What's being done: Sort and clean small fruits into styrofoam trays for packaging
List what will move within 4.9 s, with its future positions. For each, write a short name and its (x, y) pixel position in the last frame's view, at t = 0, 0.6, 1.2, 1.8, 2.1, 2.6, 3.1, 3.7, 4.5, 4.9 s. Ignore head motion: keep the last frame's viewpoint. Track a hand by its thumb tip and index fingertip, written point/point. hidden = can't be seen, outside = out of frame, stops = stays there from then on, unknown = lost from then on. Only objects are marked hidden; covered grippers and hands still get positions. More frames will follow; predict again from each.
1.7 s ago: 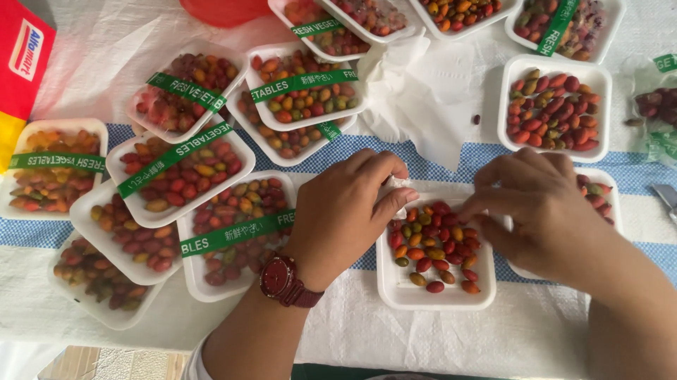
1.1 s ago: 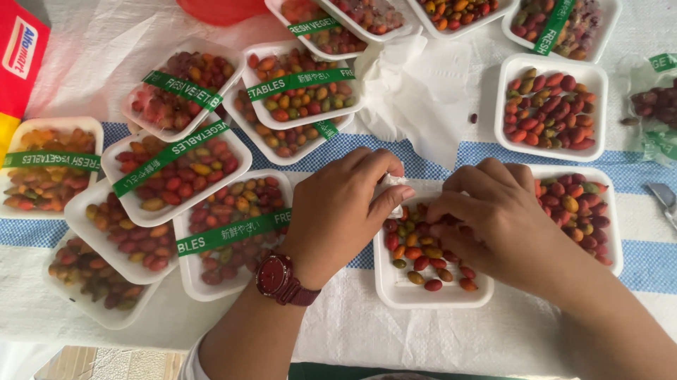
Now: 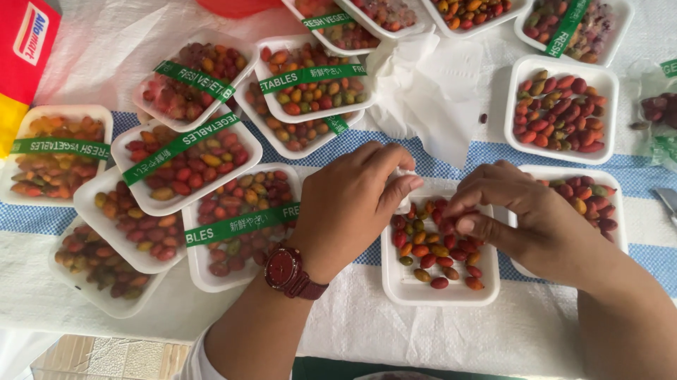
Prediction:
crumpled white tissue wad: (403, 185) (470, 224) (405, 231) (420, 225) (492, 263) (468, 216) (439, 212) (471, 198) (434, 233) (455, 234)
left hand: (417, 179)/(405, 172) (430, 170)/(414, 145) (415, 155)/(411, 147) (409, 152)/(407, 152) (413, 154)/(410, 153) (416, 156)/(413, 157) (412, 156)/(408, 158) stops
right hand: (462, 224)/(443, 218) (479, 231)/(463, 214) (422, 238)/(402, 231) (437, 237)/(420, 236) (501, 269)/(497, 269) (481, 220)/(472, 217) (454, 219)/(440, 214) (492, 205)/(477, 198) (453, 242)/(437, 235) (477, 239)/(461, 239)

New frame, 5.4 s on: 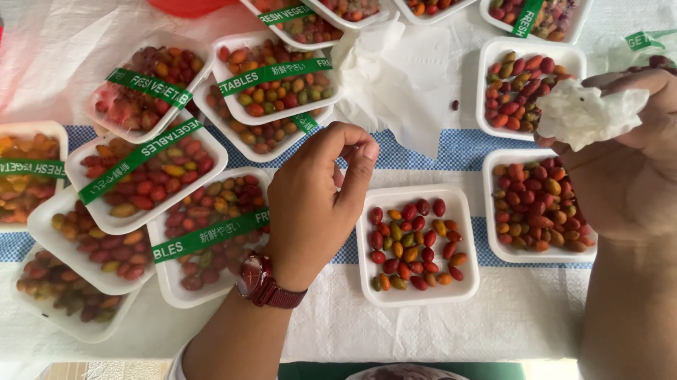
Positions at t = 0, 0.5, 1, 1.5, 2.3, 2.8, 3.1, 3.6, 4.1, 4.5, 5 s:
crumpled white tissue wad: (587, 112) (414, 169) (387, 144) (387, 143) (383, 144) (415, 169) (426, 188) (405, 154) stops
dark red oval fruit: (439, 207) (439, 207) (439, 207) (438, 206) (500, 178) (464, 171) (455, 178) (469, 178) (500, 176) (498, 176) (441, 206)
left hand: (369, 146)/(369, 151) (419, 191)/(412, 152) (388, 162)/(379, 137) (387, 161)/(378, 134) (385, 164)/(374, 133) (410, 189)/(413, 154) (424, 200)/(430, 166) (396, 171)/(402, 140) (393, 171)/(398, 138) (392, 170)/(395, 137) (392, 176)/(405, 139)
right hand: (617, 126)/(610, 100) (451, 180)/(432, 161) (439, 219)/(429, 206) (433, 225)/(427, 203) (509, 197)/(488, 176) (465, 183)/(471, 165) (449, 192)/(460, 171) (455, 192)/(467, 171) (481, 189)/(501, 172) (478, 191)/(498, 172) (442, 212)/(429, 187)

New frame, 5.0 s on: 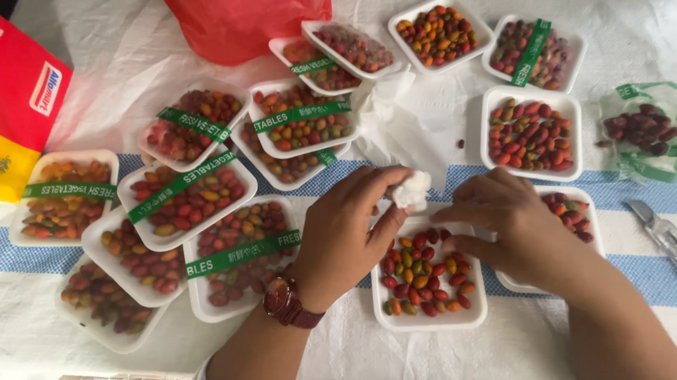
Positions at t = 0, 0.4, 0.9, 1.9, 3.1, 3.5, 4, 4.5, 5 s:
crumpled white tissue wad: (410, 190) (445, 211) (505, 165) (676, 324) (656, 328) stops
left hand: (400, 207)/(411, 175) (426, 219)/(429, 169) (411, 228)/(427, 237) outside/(348, 356) (370, 318)/(364, 283) (373, 321)/(365, 288) (367, 318)/(360, 286) (365, 311)/(360, 281) (369, 311)/(365, 279)
right hand: (446, 241)/(434, 218) (459, 219)/(450, 207) (522, 162)/(517, 156) outside/(651, 317) (629, 200)/(614, 188) (604, 151)/(602, 136) (633, 124)/(628, 118) (556, 101)/(559, 91) (582, 98)/(595, 97)

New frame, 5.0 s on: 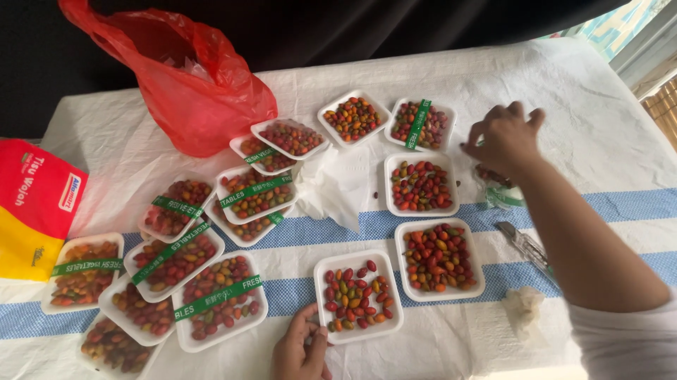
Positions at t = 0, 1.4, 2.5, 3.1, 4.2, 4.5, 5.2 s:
left hand: (324, 329)/(322, 305) (325, 331)/(322, 309) (321, 331)/(319, 307) (309, 345)/(303, 326) (308, 340)/(312, 329) stops
right hand: (463, 150)/(473, 148) (483, 176)/(481, 170) (392, 266)/(387, 263) (371, 292)/(374, 283) (400, 304)/(376, 296) (395, 307)/(372, 300) (379, 291)/(368, 294)

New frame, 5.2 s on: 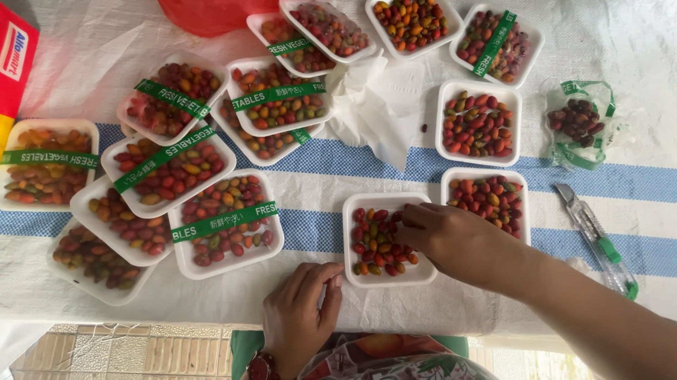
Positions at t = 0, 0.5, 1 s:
right hand: (415, 236)/(401, 237) (501, 107)/(494, 102) (416, 263)/(409, 231)

